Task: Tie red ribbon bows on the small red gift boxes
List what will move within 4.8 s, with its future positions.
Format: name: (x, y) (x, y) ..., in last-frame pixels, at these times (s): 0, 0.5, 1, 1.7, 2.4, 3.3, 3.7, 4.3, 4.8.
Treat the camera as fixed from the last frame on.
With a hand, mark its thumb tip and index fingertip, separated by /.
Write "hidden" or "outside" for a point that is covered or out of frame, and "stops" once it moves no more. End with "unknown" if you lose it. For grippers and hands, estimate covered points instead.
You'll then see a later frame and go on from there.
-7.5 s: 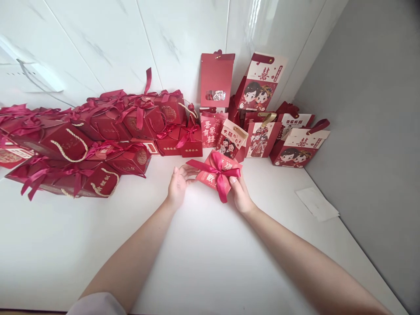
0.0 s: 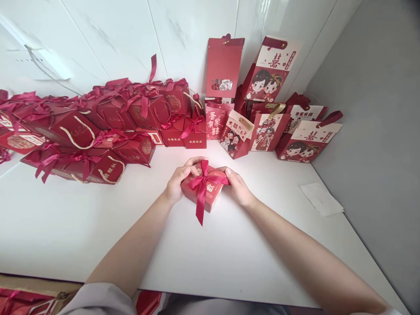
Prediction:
left hand: (189, 168)/(199, 183) (194, 178)/(199, 183) (201, 183)/(201, 182) (195, 177)/(196, 180) (187, 177)/(186, 185) (186, 176)/(193, 186) (191, 173)/(196, 185) (189, 171)/(184, 180) (190, 174)/(183, 184)

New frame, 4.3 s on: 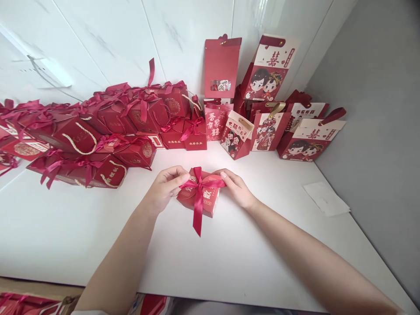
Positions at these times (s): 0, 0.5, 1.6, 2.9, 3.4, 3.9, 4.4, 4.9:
left hand: (190, 174)/(185, 184) (191, 177)/(184, 187) (190, 176)/(185, 176) (191, 176)/(188, 178) (192, 177)/(189, 179) (191, 174)/(187, 173) (193, 179)/(190, 179) (193, 182)/(192, 183)
right hand: (222, 173)/(212, 177) (219, 174)/(212, 179) (220, 186)/(224, 195) (211, 189)/(210, 189) (211, 187)/(207, 191) (212, 191)/(210, 196) (224, 182)/(227, 195) (220, 192)/(229, 196)

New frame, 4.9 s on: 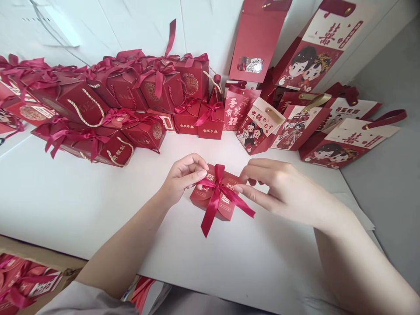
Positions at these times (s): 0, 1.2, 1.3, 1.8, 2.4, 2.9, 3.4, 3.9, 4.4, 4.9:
small red gift box with ribbon bow and gold characters: (215, 192) (212, 196) (211, 197) (216, 209) (214, 208) (217, 209) (218, 208) (215, 204) (214, 201) (212, 158)
left hand: (208, 172)/(205, 173) (194, 165)/(200, 168) (193, 164)/(200, 168) (202, 177)/(210, 185) (210, 176)/(211, 182) (219, 193)/(222, 176) (217, 202)/(217, 199) (206, 178)/(204, 175) (194, 213)/(217, 183) (212, 179)/(205, 146)
right hand: (239, 188)/(248, 194) (236, 184)/(230, 173) (236, 184)/(227, 171) (228, 206)/(233, 203) (225, 198)/(218, 200) (227, 186)/(223, 185) (233, 184)/(243, 190) (244, 224)/(264, 230) (239, 219)/(230, 194) (226, 173)/(222, 159)

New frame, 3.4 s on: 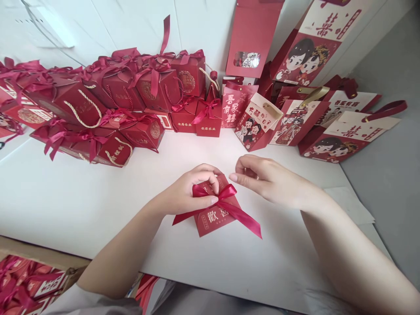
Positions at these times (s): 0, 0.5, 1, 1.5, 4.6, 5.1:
small red gift box with ribbon bow and gold characters: (216, 206) (213, 201) (212, 198) (210, 156) hidden hidden
left hand: (215, 199)/(215, 197) (204, 176)/(202, 173) (193, 211)/(215, 181) (210, 176)/(203, 144) unknown
right hand: (230, 181)/(240, 186) (242, 220)/(262, 225) (237, 215)/(229, 192) (224, 170)/(220, 157) (229, 166)/(227, 169) (225, 165)/(223, 169)

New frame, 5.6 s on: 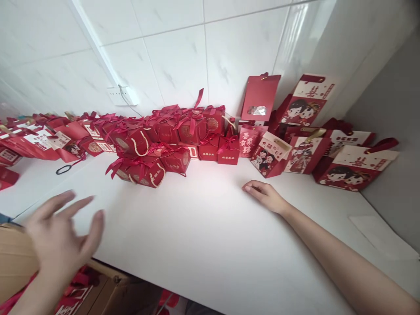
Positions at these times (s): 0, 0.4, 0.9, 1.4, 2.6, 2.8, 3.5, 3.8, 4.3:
red gift box with ribbon bow, gold emblem and red cord handle: (192, 130) (192, 130) (192, 125) (192, 125) (245, 206) (247, 205) stops
right hand: (246, 188)/(244, 192) (245, 187)/(244, 191) (245, 187)/(243, 189) (245, 186)/(243, 190) (266, 176)/(255, 177) (265, 176)/(255, 188) (262, 190)/(270, 199) (262, 189)/(272, 201) (263, 186)/(268, 200)

